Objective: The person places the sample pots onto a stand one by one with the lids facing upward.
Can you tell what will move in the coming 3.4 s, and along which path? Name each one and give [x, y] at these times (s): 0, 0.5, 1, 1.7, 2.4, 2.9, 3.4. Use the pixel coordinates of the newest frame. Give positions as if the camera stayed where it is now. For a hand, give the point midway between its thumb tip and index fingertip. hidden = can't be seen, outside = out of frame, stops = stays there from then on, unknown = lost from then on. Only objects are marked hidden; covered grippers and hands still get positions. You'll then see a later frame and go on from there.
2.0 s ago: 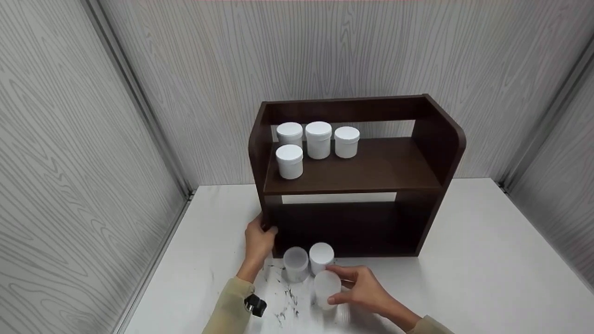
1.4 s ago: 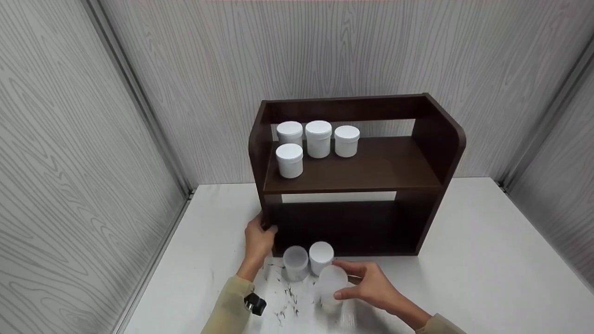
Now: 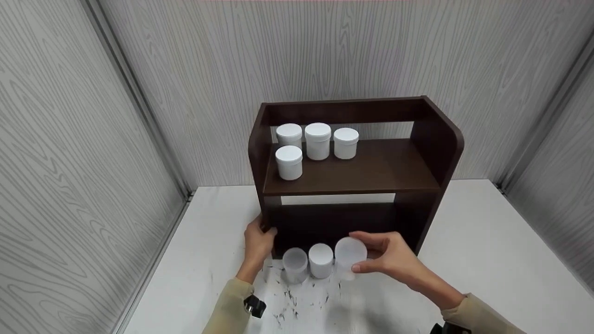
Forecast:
large translucent plastic pot: [350, 257] [358, 240] [363, 220] [372, 185] [377, 157] [378, 146] [375, 143]
right hand: [346, 246] [355, 227] [360, 206] [370, 171] [375, 140] [374, 129] [372, 128]

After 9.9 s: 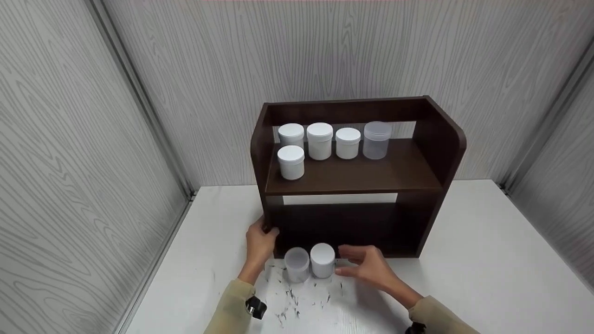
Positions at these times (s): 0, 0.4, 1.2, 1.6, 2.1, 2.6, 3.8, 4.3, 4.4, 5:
white lidded plastic pot: [322, 260] [322, 260] [322, 260] [322, 260] [323, 262] [323, 262] [333, 267] [339, 271] [341, 271] [347, 269]
right hand: [334, 253] [329, 249] [320, 248] [319, 249] [320, 251] [319, 251] [329, 256] [335, 260] [337, 260] [343, 257]

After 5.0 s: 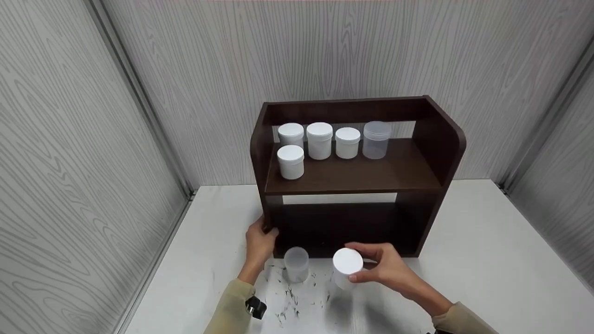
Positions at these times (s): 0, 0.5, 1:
white lidded plastic pot: [347, 268] [347, 256] [348, 226]
right hand: [343, 257] [343, 245] [345, 214]

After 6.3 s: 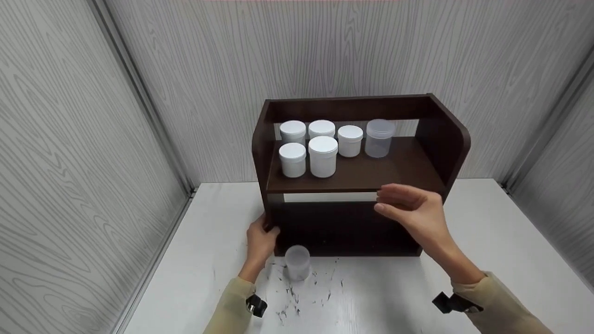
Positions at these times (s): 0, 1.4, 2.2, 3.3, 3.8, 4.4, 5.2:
right hand: [374, 194] [381, 256] [356, 267] [319, 257] [307, 252] [298, 251] [297, 252]

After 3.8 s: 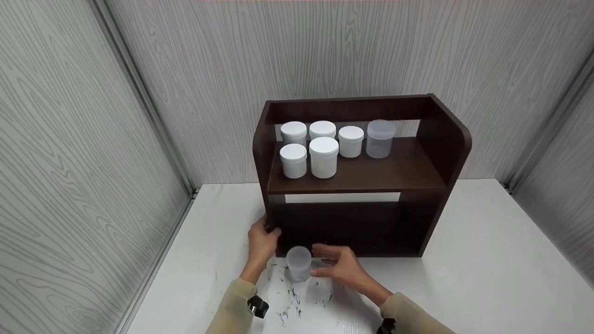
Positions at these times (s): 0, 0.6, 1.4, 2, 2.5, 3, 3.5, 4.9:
small translucent plastic pot: [299, 263] [299, 263] [300, 264] [299, 265] [302, 267] [309, 270] [321, 267] [341, 256]
right hand: [308, 253] [299, 252] [299, 253] [297, 253] [298, 256] [307, 256] [318, 255] [338, 244]

